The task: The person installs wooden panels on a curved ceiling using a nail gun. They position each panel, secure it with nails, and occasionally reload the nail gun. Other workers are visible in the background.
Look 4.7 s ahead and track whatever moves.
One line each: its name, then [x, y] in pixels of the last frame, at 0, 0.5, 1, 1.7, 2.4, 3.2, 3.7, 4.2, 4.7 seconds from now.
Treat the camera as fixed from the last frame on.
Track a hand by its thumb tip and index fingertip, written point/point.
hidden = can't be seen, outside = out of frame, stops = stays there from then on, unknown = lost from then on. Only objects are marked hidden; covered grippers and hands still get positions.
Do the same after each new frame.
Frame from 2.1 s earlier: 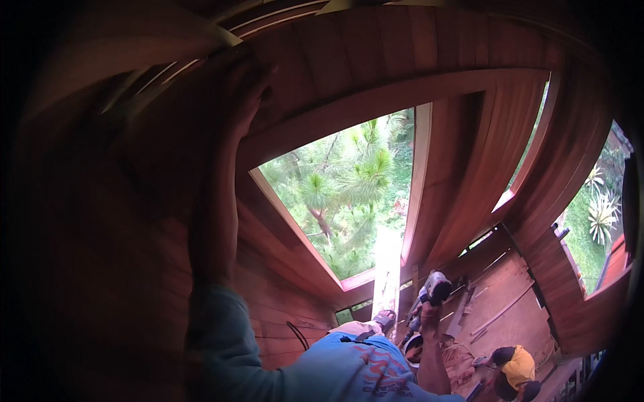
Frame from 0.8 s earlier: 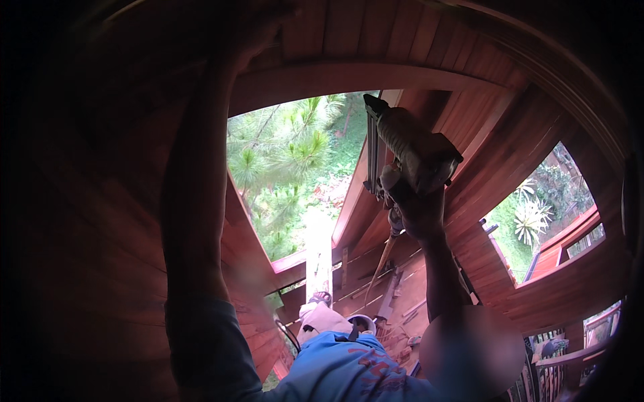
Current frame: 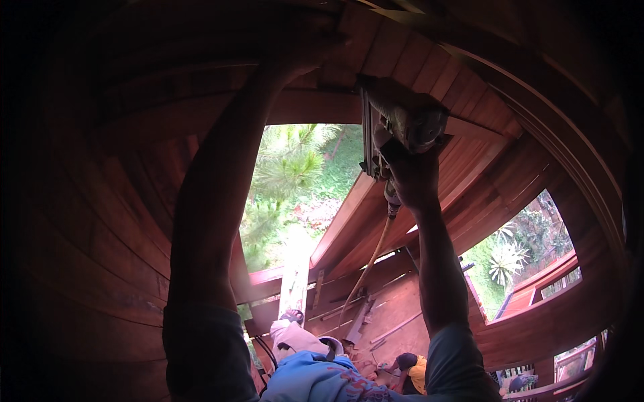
pneumatic nail gun: [402, 116] [399, 110] [398, 109] [391, 108] [387, 108] [431, 67] [428, 63] stops
left hand: [346, 43]/[335, 32] [348, 39]/[338, 34] [345, 35]/[326, 33] [345, 35]/[327, 28] [347, 36]/[334, 22] [353, 38]/[342, 32] [354, 43]/[346, 35] [352, 42]/[345, 29] [353, 32]/[341, 16]
right hand: [379, 135]/[384, 133] [377, 131]/[380, 132] [376, 127]/[381, 121] [364, 132]/[375, 116] [359, 129]/[368, 121] [416, 90]/[415, 99] [413, 79]/[412, 90] [416, 76]/[411, 81] [413, 78]/[412, 90]

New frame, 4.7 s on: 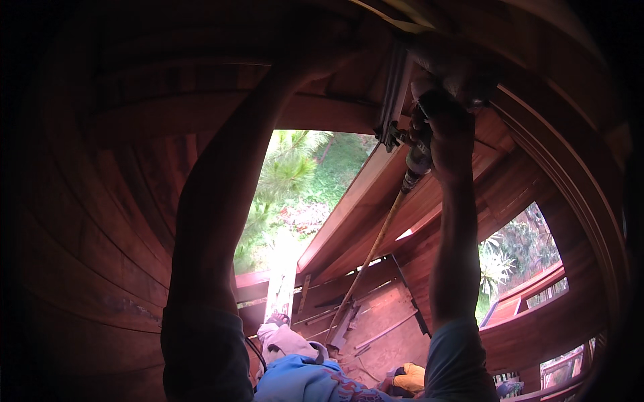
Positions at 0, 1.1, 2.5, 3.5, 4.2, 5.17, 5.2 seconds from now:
pneumatic nail gun: [439, 78] [436, 176] [333, 324] [334, 320] [324, 322] [327, 337] [329, 340]
left hand: [364, 43]/[353, 25] [358, 48]/[347, 43] [339, 43]/[329, 44] [338, 37]/[327, 34] [304, 71]/[341, 42] [296, 233]/[308, 207] [291, 250]/[300, 225]
right hand: [422, 95]/[419, 107] [416, 192]/[424, 174] [326, 332]/[326, 332] [327, 333]/[326, 331] [318, 334]/[318, 328] [321, 346]/[326, 341] [322, 349]/[327, 344]

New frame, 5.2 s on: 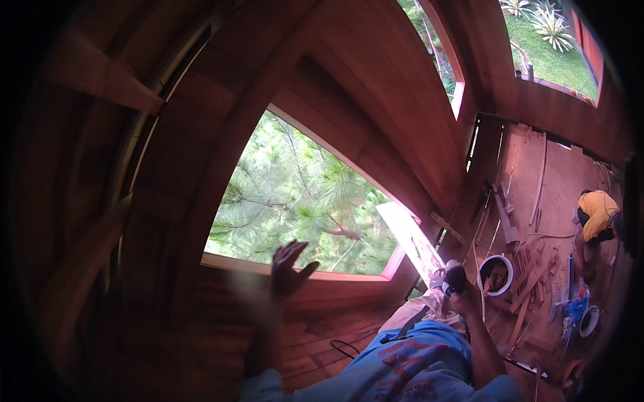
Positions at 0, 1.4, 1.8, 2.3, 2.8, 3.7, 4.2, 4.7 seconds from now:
pneumatic nail gun: [455, 278] [438, 350] [430, 349] [435, 351] [458, 341] [504, 282] [511, 268] [507, 267]
short wooden panel: hidden [475, 339] [475, 339] [475, 338] [503, 292] [331, 178] [152, 235] [159, 216]
left hand: [315, 265]/[304, 244] [472, 309]/[478, 308] [476, 332]/[482, 335] [473, 331]/[479, 333] [490, 294]/[495, 283] [347, 191]/[333, 180] [157, 241]/[153, 237] [155, 223]/[155, 218]
right hand: [452, 293]/[457, 282] [437, 353]/[440, 346] [430, 353]/[430, 346] [436, 353]/[434, 345] [459, 338]/[460, 334] [508, 276]/[503, 279] [512, 263]/[508, 266] [508, 258]/[505, 260]

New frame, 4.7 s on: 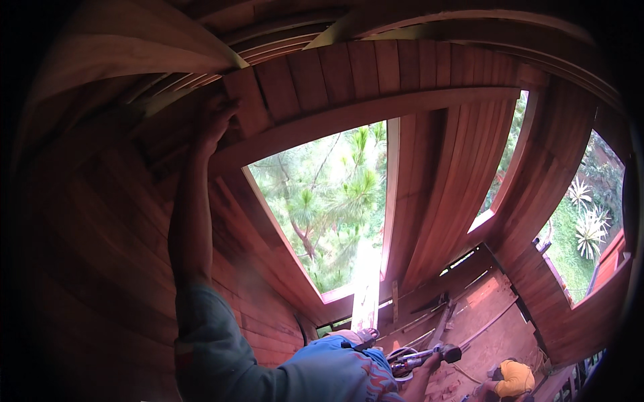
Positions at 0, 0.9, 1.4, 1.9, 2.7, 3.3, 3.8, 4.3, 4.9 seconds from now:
pneumatic nail gun: [433, 357] [428, 357] [430, 347] [426, 327] [420, 324] [417, 321] [411, 316] [408, 308] [406, 308]
short wooden panel: [248, 102] [252, 100] [247, 103] [248, 122] [234, 121] [249, 100] stops
left hand: [239, 102]/[239, 99] [249, 102]/[246, 95] [239, 109]/[236, 98] [247, 121]/[228, 98] [238, 116]/[237, 99] [243, 94]/[243, 89] [244, 93]/[245, 94] [246, 89]/[248, 88] [247, 91]/[247, 88]
right hand: [438, 351]/[434, 351] [437, 349]/[435, 349] [433, 339]/[431, 340] [424, 323]/[423, 322] [419, 321]/[418, 321] [416, 319]/[414, 319] [409, 310]/[405, 314] [401, 307]/[399, 308] [401, 306]/[399, 309]

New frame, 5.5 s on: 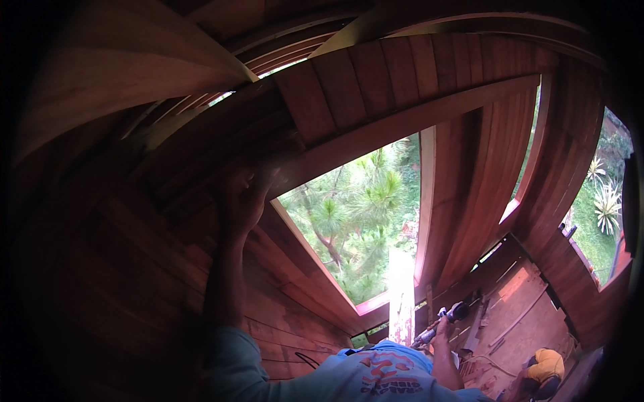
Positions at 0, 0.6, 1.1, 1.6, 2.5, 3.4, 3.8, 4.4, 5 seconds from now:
short wooden panel: [257, 173] [307, 216] [383, 335] [374, 297] [361, 312] [271, 125] stops
left hand: [271, 174]/[272, 170] [308, 204]/[305, 198] [376, 343]/[398, 327] [361, 313]/[373, 272] [346, 312]/[351, 300] [259, 130]/[256, 122] [264, 123]/[259, 115] [265, 118]/[262, 118] [261, 117]/[258, 115]

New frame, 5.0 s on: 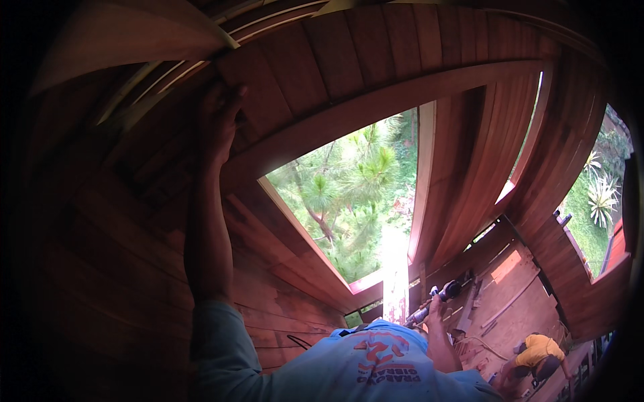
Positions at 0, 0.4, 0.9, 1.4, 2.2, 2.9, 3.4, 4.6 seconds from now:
pneumatic nail gun: [442, 296] [441, 295] [441, 296] [434, 267] [439, 212] [403, 182] [403, 195] [397, 173]
short wooden panel: [257, 89] [254, 88] [254, 89] [261, 87] [266, 100] [268, 85] [264, 86] [276, 106]
left hand: [245, 86]/[241, 84] [243, 83]/[240, 80] [243, 84]/[241, 82] [251, 88]/[245, 82] [248, 81]/[245, 83] [259, 80]/[257, 75] [256, 84]/[254, 81] [253, 75]/[251, 81]
right hand: [435, 294]/[433, 297] [435, 292]/[432, 298] [434, 293]/[432, 296] [427, 274]/[428, 263] [421, 231]/[428, 230] [385, 214]/[394, 201] [383, 226]/[391, 217] [378, 210]/[385, 179]

